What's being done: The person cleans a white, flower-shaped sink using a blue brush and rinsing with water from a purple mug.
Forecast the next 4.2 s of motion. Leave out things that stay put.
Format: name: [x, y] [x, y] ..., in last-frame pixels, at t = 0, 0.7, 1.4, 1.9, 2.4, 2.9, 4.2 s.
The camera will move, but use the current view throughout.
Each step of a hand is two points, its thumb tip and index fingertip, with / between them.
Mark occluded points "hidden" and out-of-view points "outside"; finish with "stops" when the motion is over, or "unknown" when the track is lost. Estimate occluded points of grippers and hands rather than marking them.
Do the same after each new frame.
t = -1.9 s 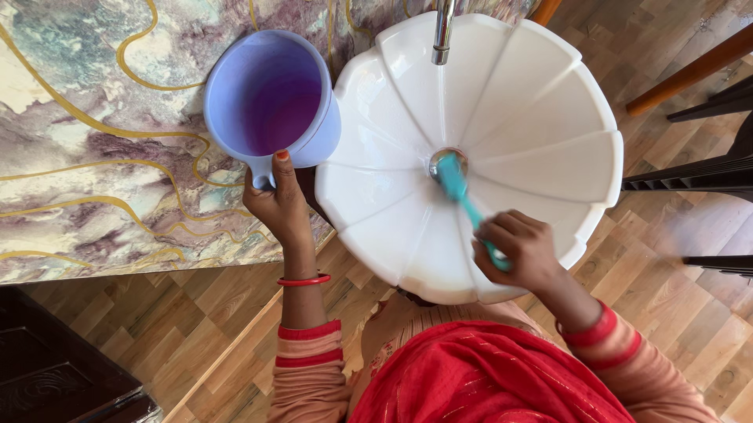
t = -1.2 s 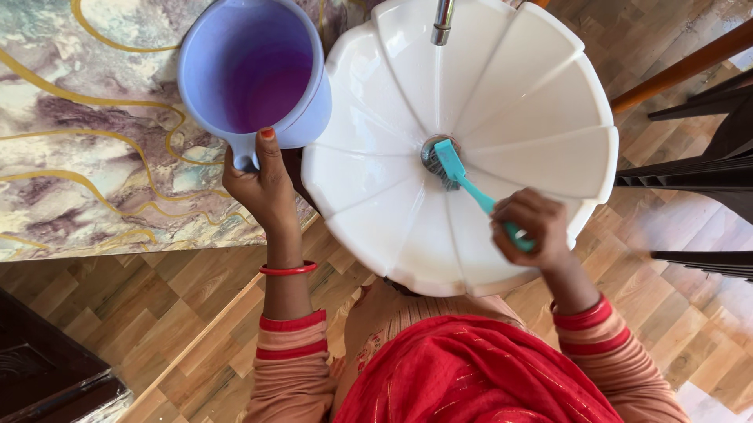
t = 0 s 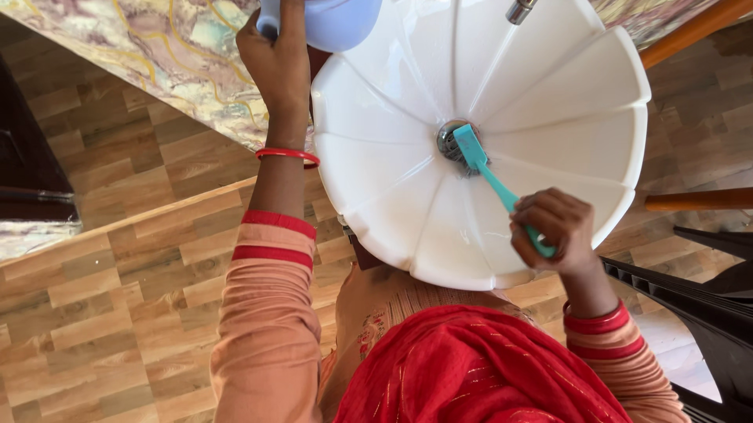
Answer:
purple plastic mug: [327, 14] outside outside outside outside outside outside
teal scrub brush: [498, 188] [533, 221] [560, 190] [570, 186] [541, 215] [479, 213] [477, 164]
right hand: [520, 224]/[520, 224] [564, 253]/[563, 250] [592, 216]/[589, 217] [596, 215]/[595, 214] [573, 235]/[572, 237] [506, 245]/[507, 233] [473, 220]/[476, 216]

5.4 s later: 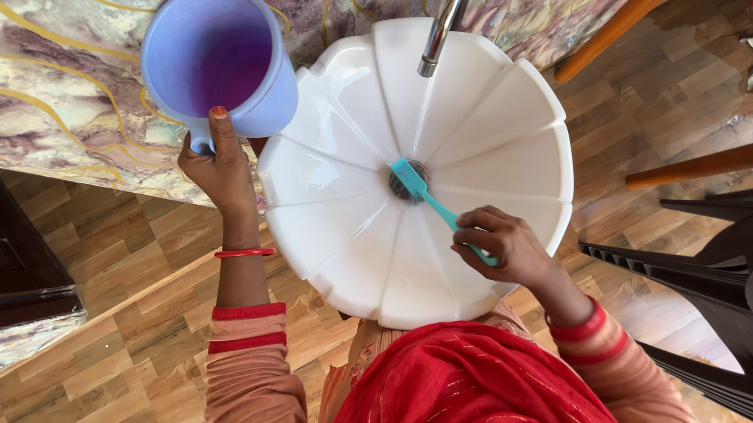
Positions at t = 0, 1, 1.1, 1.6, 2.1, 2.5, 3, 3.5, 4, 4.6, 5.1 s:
purple plastic mug: [219, 68] [220, 71] [222, 71] [225, 70] [225, 66] [221, 83] [252, 124] [336, 218] [465, 175] [451, 166] [335, 244]
teal scrub brush: [440, 209] [448, 234] [446, 228] [438, 216] [431, 209] [434, 209] [435, 205] [461, 210] [523, 236] [521, 217] [478, 244]
left hand: [216, 109]/[233, 127] [213, 113]/[230, 133] [217, 113]/[232, 130] [221, 112]/[234, 126] [213, 108]/[229, 131] [203, 117]/[218, 149] [222, 141]/[219, 166] [334, 232]/[302, 205] [481, 179]/[434, 171] [474, 177]/[431, 164] [337, 274]/[288, 246]
right hand: [457, 247]/[460, 241] [488, 269]/[471, 264] [483, 264]/[465, 259] [475, 258]/[457, 252] [466, 250]/[447, 244] [466, 249]/[448, 245] [460, 262]/[455, 247] [500, 255]/[486, 248] [572, 267]/[552, 261] [562, 263]/[543, 256] [536, 281]/[514, 274]

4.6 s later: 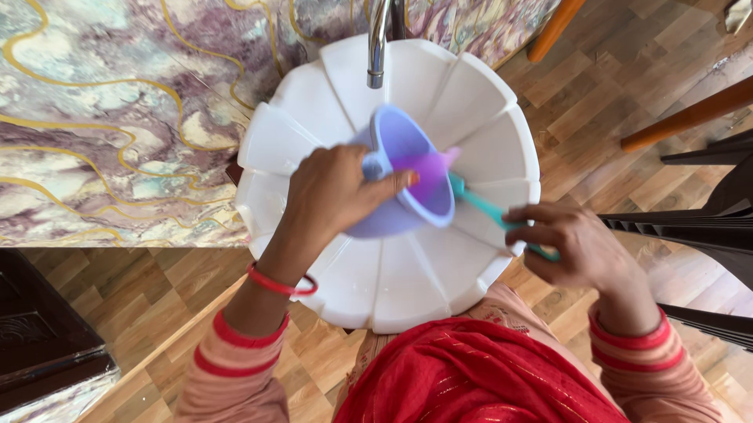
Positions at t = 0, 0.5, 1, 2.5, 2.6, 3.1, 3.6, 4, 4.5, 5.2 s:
purple plastic mug: [397, 174] [297, 267] [243, 168] [169, 146] [173, 146] [187, 149] [194, 147] [194, 147] [194, 145] [197, 141]
teal scrub brush: [487, 209] [448, 242] [354, 215] [357, 176] [370, 211] [356, 189] [335, 153] [334, 149] [324, 127] [337, 248]
left hand: [417, 182]/[380, 174] [299, 296]/[255, 275] [256, 161]/[225, 162] [174, 196]/[187, 208] [174, 193]/[191, 208] [184, 200]/[199, 208] [191, 199]/[206, 208] stops
right hand: [533, 248]/[514, 245] [510, 270]/[487, 267] [399, 257]/[383, 253] [389, 235]/[372, 221] [394, 269]/[377, 252] [378, 261]/[366, 246] [367, 222]/[353, 210] [360, 219]/[348, 209] [359, 207]/[346, 195] [384, 298]/[365, 286]

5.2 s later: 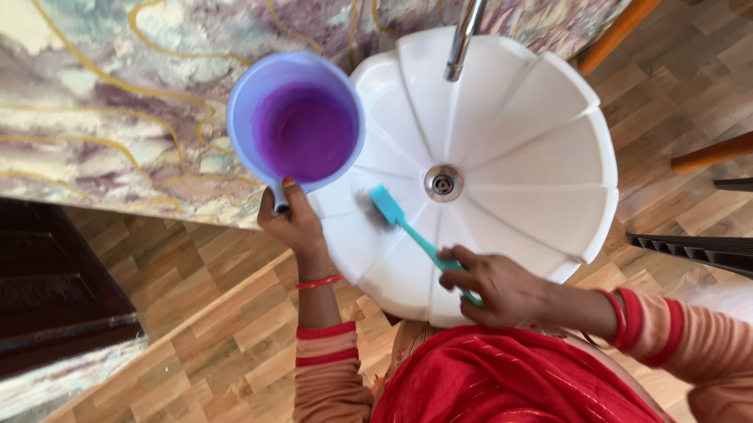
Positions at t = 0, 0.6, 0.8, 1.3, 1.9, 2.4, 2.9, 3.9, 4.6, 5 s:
purple plastic mug: [295, 122] [297, 120] [294, 116] [291, 118] [291, 136] [281, 131] [277, 139] [279, 123] [275, 118] [272, 117]
teal scrub brush: [419, 240] [419, 218] [452, 257] [489, 263] [530, 245] [511, 214] [511, 195] [489, 203] [480, 119] [475, 117]
left hand: [286, 178]/[296, 190] [286, 174]/[299, 182] [285, 171]/[301, 184] [283, 170]/[297, 186] [286, 175]/[298, 182] [278, 173]/[292, 188] [273, 175]/[291, 194] [276, 175]/[295, 196] [269, 172]/[288, 183] [268, 170]/[286, 183]
right hand: [467, 294]/[448, 281] [470, 269]/[454, 260] [516, 300]/[499, 293] [545, 284]/[526, 275] [579, 263]/[562, 248] [557, 243]/[549, 234] [557, 221]/[551, 212] [524, 247]/[515, 238] [484, 197]/[487, 191] [480, 197]/[479, 188]

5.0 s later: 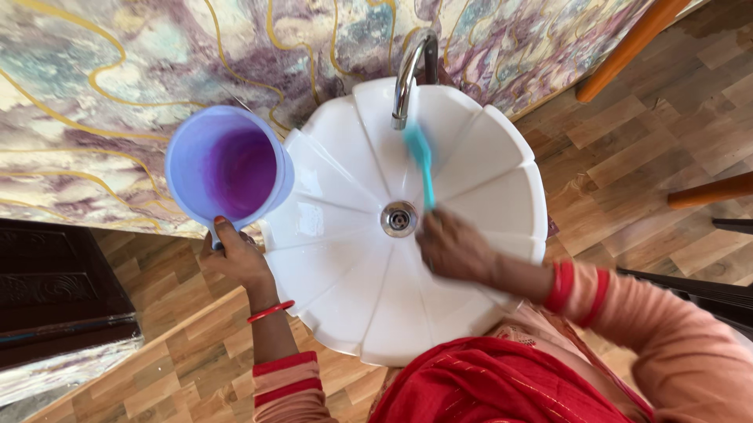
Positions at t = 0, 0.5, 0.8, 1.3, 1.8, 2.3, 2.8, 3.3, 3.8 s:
purple plastic mug: [229, 168] [230, 169] [230, 169] [227, 168] [227, 179] [234, 192] [242, 190] [239, 185] [238, 180]
teal scrub brush: [427, 177] [420, 221] [408, 184] [418, 233] [460, 254] [446, 263] [431, 272] [405, 325] [386, 311]
right hand: [425, 254]/[426, 245] [431, 284]/[427, 272] [414, 257]/[413, 247] [431, 293]/[429, 284] [511, 285]/[489, 274] [498, 283]/[485, 279] [484, 293]/[467, 283] [451, 354]/[435, 346] [439, 334]/[424, 333]

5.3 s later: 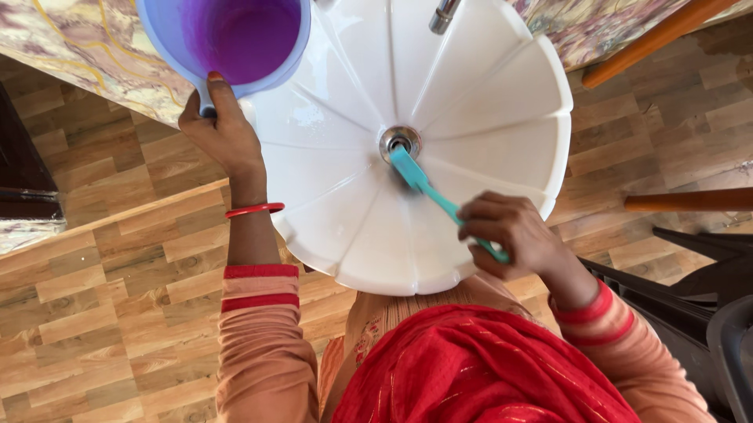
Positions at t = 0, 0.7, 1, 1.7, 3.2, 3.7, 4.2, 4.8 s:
purple plastic mug: [225, 33] [224, 30] [225, 28] [219, 19] [214, 7] [219, 7] [223, 12] [225, 14]
teal scrub brush: [442, 202] [453, 207] [491, 236] [459, 205] [482, 87] [458, 112] [407, 145] [387, 76]
left hand: [214, 73]/[234, 98] [215, 75]/[235, 96] [216, 73]/[234, 93] [213, 77]/[232, 97] [190, 73]/[214, 97] [193, 69]/[217, 93] [197, 70]/[222, 96] [197, 72]/[221, 102]
right hand: [479, 247]/[476, 241] [491, 239]/[482, 237] [538, 263]/[522, 250] [491, 243]/[485, 237] [490, 154]/[488, 144] [451, 181]/[452, 173] [412, 207]/[410, 198] [419, 149]/[405, 136]

